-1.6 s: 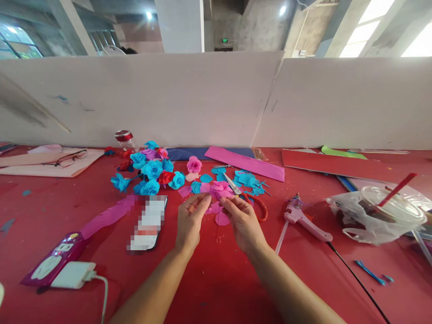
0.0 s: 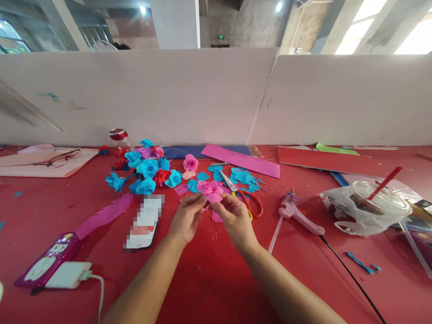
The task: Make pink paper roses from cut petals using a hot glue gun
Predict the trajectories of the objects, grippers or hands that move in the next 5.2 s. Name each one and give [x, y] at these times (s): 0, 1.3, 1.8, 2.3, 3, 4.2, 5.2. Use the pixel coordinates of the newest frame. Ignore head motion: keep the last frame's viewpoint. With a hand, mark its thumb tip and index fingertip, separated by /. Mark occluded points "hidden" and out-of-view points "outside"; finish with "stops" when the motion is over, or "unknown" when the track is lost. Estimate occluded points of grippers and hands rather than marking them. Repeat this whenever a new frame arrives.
pink paper rose on a thin stem: [211, 192] [202, 191] [211, 196] [210, 198] [211, 196] [209, 195] [214, 195]
left hand: [208, 196]/[209, 196] [209, 200]/[209, 195] [215, 206]/[216, 201] [214, 206]/[214, 202] [213, 207]/[215, 197] [212, 206]/[211, 202] [215, 204]/[219, 196]
right hand: [213, 200]/[209, 199] [226, 198]/[218, 200] [228, 195]/[225, 203] [231, 194]/[229, 197] [227, 199]/[223, 198] [235, 203]/[226, 200] [225, 205]/[217, 202]

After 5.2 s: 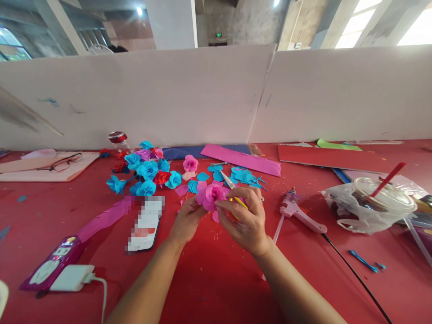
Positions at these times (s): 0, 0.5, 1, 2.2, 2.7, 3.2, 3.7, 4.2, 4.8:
pink paper rose on a thin stem: [213, 195] [202, 196] [206, 192] [202, 186] [201, 185] [203, 185] [205, 186] stops
pink hot glue gun: [296, 211] [296, 211] [296, 211] [296, 211] [294, 208] [304, 197] [234, 208] stops
left hand: [214, 204]/[218, 196] [207, 202]/[208, 190] [211, 200]/[210, 194] [205, 192]/[206, 191] [204, 192]/[206, 192] [206, 194]/[206, 193] [207, 194]/[207, 195] [211, 196]/[210, 199] [210, 195]/[211, 196]
right hand: [224, 206]/[215, 203] [216, 205]/[211, 199] [213, 207]/[208, 206] [211, 208]/[202, 202] [303, 218]/[299, 207] [294, 206]/[293, 197] [225, 216]/[220, 203] [227, 213]/[222, 194] [226, 213]/[222, 200]

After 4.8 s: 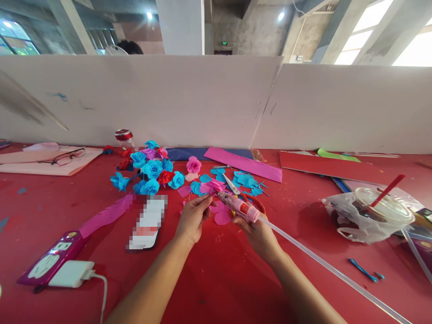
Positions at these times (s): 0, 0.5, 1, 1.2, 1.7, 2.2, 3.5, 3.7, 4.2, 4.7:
pink paper rose on a thin stem: [213, 188] [206, 183] [203, 181] [201, 181] [195, 180] [199, 182] [194, 181] stops
pink hot glue gun: [242, 208] [267, 206] [286, 210] [295, 213] stops
scissors with yellow and red handles: [238, 193] [238, 193] [238, 193] [238, 193] [238, 193] [239, 194] [223, 202] [224, 202] [228, 200] [236, 196]
left hand: [215, 196]/[215, 198] [207, 193]/[207, 191] [205, 191]/[205, 189] [203, 190]/[204, 189] [199, 188]/[199, 190] [201, 190]/[201, 188] [197, 190]/[196, 191] [197, 189]/[196, 189] [196, 188]/[195, 189] [194, 187]/[193, 185]
right hand: [231, 215]/[227, 202] [266, 214]/[267, 215] [274, 209]/[262, 202] [208, 213]/[200, 200] [215, 214]/[209, 212] [240, 205]/[241, 198] [236, 212]/[222, 194] [237, 210]/[224, 193] [241, 209]/[228, 192] [241, 202]/[234, 186]

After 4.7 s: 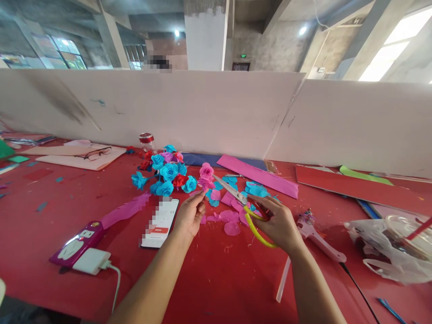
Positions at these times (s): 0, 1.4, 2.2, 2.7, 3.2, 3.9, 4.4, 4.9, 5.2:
pink paper rose on a thin stem: [207, 185] [221, 209] [193, 183] [208, 194] [199, 187] [222, 204] [224, 204] [223, 214] [226, 211]
left hand: [207, 193]/[207, 191] [229, 219]/[227, 211] [201, 190]/[199, 191] [214, 207]/[215, 210] [207, 197]/[203, 196] [230, 212]/[230, 204] [229, 217]/[229, 207] [230, 218]/[234, 205] [230, 221]/[231, 203]
right hand: [254, 214]/[247, 196] [228, 214]/[224, 217] [271, 198]/[267, 198] [228, 214]/[228, 198] [263, 204]/[254, 199] [229, 214]/[226, 209] [230, 214]/[227, 214] [227, 220]/[225, 219] [229, 216]/[226, 218]

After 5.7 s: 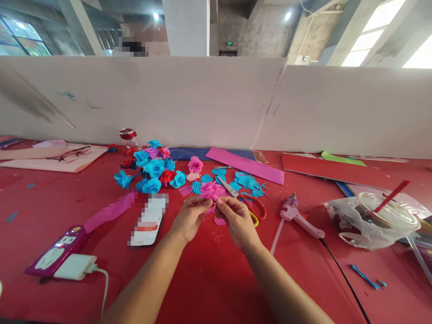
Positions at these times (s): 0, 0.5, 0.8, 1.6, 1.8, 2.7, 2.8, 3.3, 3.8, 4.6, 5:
pink paper rose on a thin stem: [212, 192] [211, 192] [210, 193] [211, 202] [209, 199] stops
right hand: [218, 200]/[214, 203] [217, 202]/[214, 207] [216, 203]/[213, 208] [218, 207]/[214, 204] [219, 207]/[218, 202] [226, 199]/[223, 205] [223, 201]/[221, 203] [222, 203]/[222, 204] [223, 199]/[219, 204] [217, 206]/[219, 202] [224, 200]/[223, 201]

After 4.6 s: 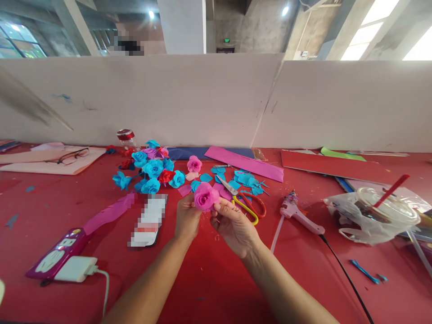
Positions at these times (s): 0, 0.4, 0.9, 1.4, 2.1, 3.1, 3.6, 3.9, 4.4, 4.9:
pink paper rose on a thin stem: [207, 197] [207, 197] [205, 197] [205, 198] [205, 195] [213, 192] [214, 193] [213, 193] [209, 195] [211, 197]
left hand: [210, 200]/[207, 205] [210, 201]/[209, 194] [210, 199]/[208, 197] [209, 200]/[208, 196] [210, 199]/[208, 200] [218, 204]/[213, 205] [220, 206]/[216, 207] [218, 207]/[217, 206] [216, 203]/[215, 202] unknown
right hand: [216, 205]/[217, 201] [223, 199]/[222, 200] [223, 199]/[222, 199] [226, 196]/[221, 203] [229, 196]/[222, 197] [221, 200]/[222, 200] [224, 201]/[222, 202] [226, 201]/[221, 201] [228, 202]/[221, 201] [231, 194]/[224, 203]

